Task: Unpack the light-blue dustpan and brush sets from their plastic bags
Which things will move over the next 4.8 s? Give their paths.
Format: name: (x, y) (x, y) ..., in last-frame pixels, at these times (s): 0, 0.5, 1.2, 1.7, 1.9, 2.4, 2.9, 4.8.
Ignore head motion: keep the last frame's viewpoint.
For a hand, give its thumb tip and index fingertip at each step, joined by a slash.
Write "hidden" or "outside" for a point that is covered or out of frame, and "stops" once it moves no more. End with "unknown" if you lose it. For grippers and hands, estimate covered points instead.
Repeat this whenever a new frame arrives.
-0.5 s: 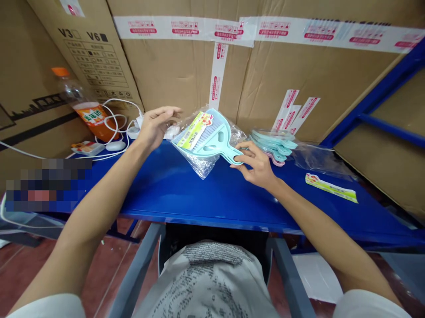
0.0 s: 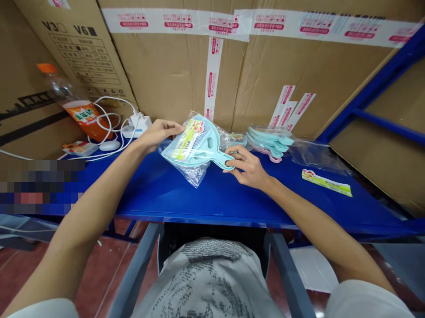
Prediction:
light-blue dustpan and brush set: (199, 144) (197, 147) (180, 158) (207, 162) (209, 152) (213, 150) (206, 142) (193, 130)
light-blue dustpan and brush set: hidden hidden (183, 174) (204, 178) stops
clear plastic bag: (194, 146) (193, 150) (175, 161) (201, 163) (204, 153) (212, 151) (224, 149) (310, 154)
clear plastic bag: (195, 174) (196, 177) (178, 186) (200, 180) stops
yellow-green paper label: (188, 140) (186, 145) (170, 157) (195, 162) (197, 153) (202, 152) (196, 144) (180, 133)
left hand: (187, 130)/(185, 133) (186, 136)/(186, 138) (177, 150)/(177, 151) (199, 154)/(192, 155) (197, 145)/(192, 147) (201, 145)/(199, 144) (195, 137)/(194, 136) (182, 128)/(180, 126)
right hand: (228, 167)/(227, 170) (228, 167)/(228, 168) (210, 188)/(212, 184) (242, 179)/(244, 176) (241, 170)/(242, 162) (240, 146)/(238, 131) (250, 141)/(245, 136) (313, 156)/(317, 146)

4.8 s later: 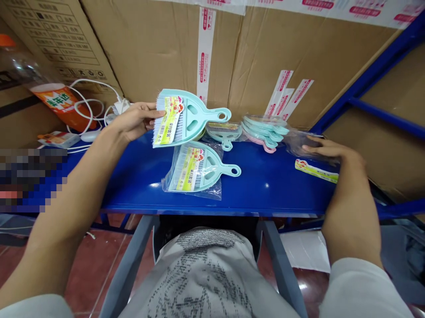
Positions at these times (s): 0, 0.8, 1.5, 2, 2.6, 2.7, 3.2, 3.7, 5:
light-blue dustpan and brush set: (183, 117) (215, 136) (159, 136) (134, 135) (169, 127) (172, 133) (179, 122) stops
light-blue dustpan and brush set: (198, 169) (198, 169) (198, 169) (198, 169) (198, 169) (198, 169) (198, 169) (198, 169) (211, 162)
clear plastic bag: (193, 171) (193, 171) (193, 171) (193, 171) (193, 171) (193, 171) (193, 171) (193, 171) (209, 166)
yellow-green paper label: (169, 120) (209, 147) (320, 168) stops
yellow-green paper label: (188, 169) (188, 169) (188, 169) (188, 169) (188, 169) (188, 169) (188, 169) (188, 169) (198, 163)
left hand: (170, 115)/(169, 114) (202, 133)/(194, 134) unknown
right hand: (307, 146)/(311, 136) (208, 173)/(199, 179) (350, 180)/(335, 180) (318, 177)/(314, 172) (238, 156)/(230, 135) (208, 151)/(197, 133) (203, 127)/(197, 127) (185, 130)/(189, 127) (247, 171)/(246, 156)

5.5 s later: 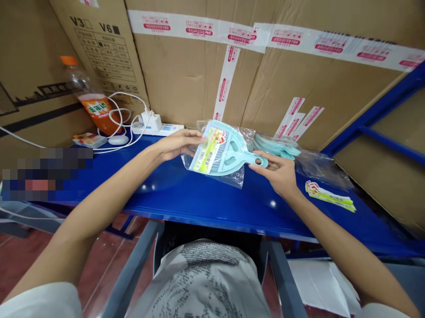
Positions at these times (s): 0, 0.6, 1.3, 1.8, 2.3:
light-blue dustpan and brush set: (222, 150) (220, 153) (205, 140) (192, 118) (195, 121)
clear plastic bag: (218, 153) (217, 156) (236, 162) (343, 157) (318, 165)
yellow-green paper label: (209, 149) (209, 153) (193, 136) (178, 118) (182, 120)
left hand: (209, 145)/(208, 144) (209, 153)/(209, 149) (199, 135)/(200, 133) (187, 118)/(190, 115) (189, 120)/(192, 118)
right hand: (249, 167)/(252, 153) (246, 169)/(249, 156) (264, 155)/(258, 156) (353, 163)/(362, 143) (319, 158)/(317, 152)

